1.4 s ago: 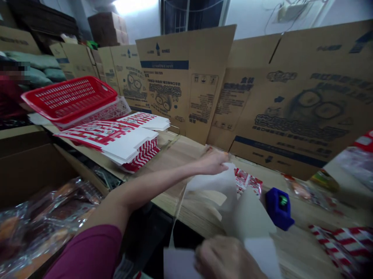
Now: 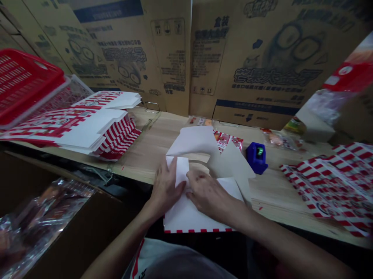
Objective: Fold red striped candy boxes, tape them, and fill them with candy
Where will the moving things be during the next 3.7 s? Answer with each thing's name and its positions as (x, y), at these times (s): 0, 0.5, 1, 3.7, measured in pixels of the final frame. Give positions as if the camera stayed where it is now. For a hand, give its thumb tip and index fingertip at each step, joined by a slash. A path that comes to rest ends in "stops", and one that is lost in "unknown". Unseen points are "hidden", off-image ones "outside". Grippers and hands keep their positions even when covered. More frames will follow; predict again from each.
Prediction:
red striped candy box: (201, 188) (205, 186) (203, 189) (184, 160)
left hand: (181, 180)/(176, 158) (183, 182)/(183, 166) (185, 183)/(185, 168) (170, 170)/(167, 166)
right hand: (191, 190)/(187, 185) (237, 169)/(236, 143) (236, 150)/(236, 141) (216, 181)/(210, 171)

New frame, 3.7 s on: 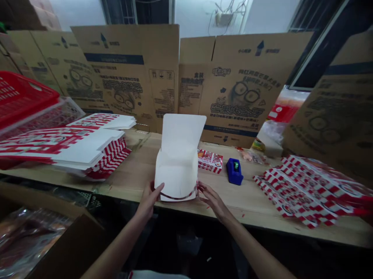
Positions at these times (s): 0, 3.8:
red striped candy box: (177, 172) (176, 161)
stack of red striped candy packs: (210, 160) (279, 182)
left hand: (165, 182)/(161, 180) (247, 167)/(242, 164)
right hand: (204, 190)/(198, 182) (298, 206)/(292, 203)

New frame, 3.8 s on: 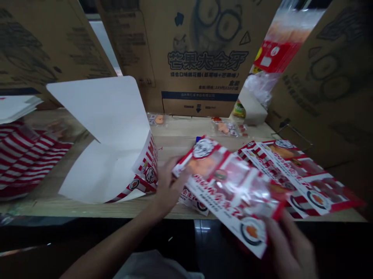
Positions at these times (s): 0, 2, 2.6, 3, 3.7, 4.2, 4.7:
red striped candy box: (114, 163) (114, 163) (114, 163) (114, 163) (114, 163) (114, 163) (105, 178)
stack of red striped candy packs: (228, 190) (179, 193) (183, 195) (167, 194) (167, 197) (177, 187) (47, 135)
left hand: (192, 165)/(190, 157) (167, 205)/(159, 170) (166, 207)/(161, 173) (167, 206)/(160, 171) (167, 210)/(159, 169) (144, 228)/(133, 192) (79, 188)/(58, 167)
right hand: (254, 215)/(250, 201) (206, 229)/(215, 182) (234, 195)/(221, 176) (192, 220)/(178, 174) (191, 208)/(176, 173) (193, 199)/(178, 163) (59, 165)/(49, 99)

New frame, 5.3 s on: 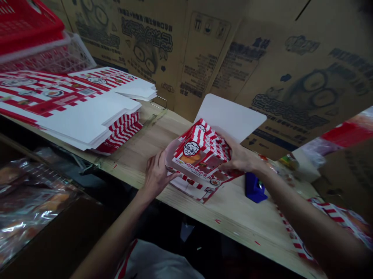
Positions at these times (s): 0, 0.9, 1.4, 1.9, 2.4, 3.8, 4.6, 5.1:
stack of red striped candy packs: (201, 155) (196, 176) (197, 180) (199, 179) (203, 180) (209, 181) stops
stack of red striped candy packs: (332, 226) (332, 226) (332, 226) (332, 226) (332, 226) outside (265, 226) (258, 224)
left hand: (180, 172)/(168, 150) (187, 190)/(194, 203) (190, 201)/(193, 204) (196, 200)/(198, 203) (218, 186)/(213, 167) (347, 214)/(335, 225) (256, 243)/(240, 194) unknown
right hand: (218, 166)/(213, 131) (204, 189)/(196, 157) (200, 169)/(195, 158) (192, 179)/(197, 167) (222, 149)/(211, 151) outside (286, 267)/(277, 231) (278, 258)/(274, 237)

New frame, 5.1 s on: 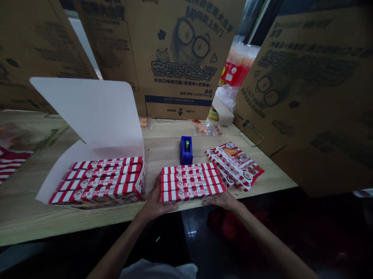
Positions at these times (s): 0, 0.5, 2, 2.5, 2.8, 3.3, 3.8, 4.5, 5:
red striped candy box: (98, 167) (98, 167) (98, 167) (98, 167) (102, 175) (99, 174) (99, 174) (97, 174) (95, 172)
stack of red striped candy packs: (99, 182) (99, 182) (99, 182) (99, 182) (106, 181) (101, 190) stops
stack of red striped candy packs: (192, 183) (193, 180) (186, 183) (185, 182) (137, 161) (101, 145) (109, 143) (105, 143) (108, 152)
right hand: (206, 202)/(205, 185) (212, 203)/(207, 178) (199, 187)/(187, 164) unknown

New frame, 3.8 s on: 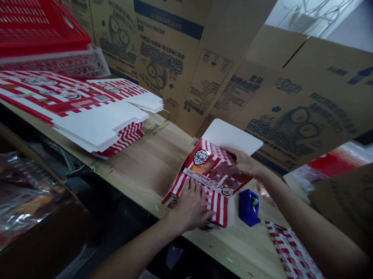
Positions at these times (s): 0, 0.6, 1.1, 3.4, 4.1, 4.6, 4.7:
stack of red striped candy packs: (214, 169) (212, 167) (205, 173) (205, 176) hidden hidden hidden
left hand: (215, 211)/(202, 187) (215, 212)/(202, 190) (214, 211)/(203, 189) (186, 171)/(186, 162) (192, 168)/(191, 158) (193, 185)/(197, 178) (196, 194)/(200, 185)
right hand: (226, 171)/(219, 148) (225, 174)/(218, 150) (210, 186)/(205, 162) (230, 186)/(224, 175) (227, 186)/(224, 177) (222, 193)/(217, 182) (219, 203)/(212, 190)

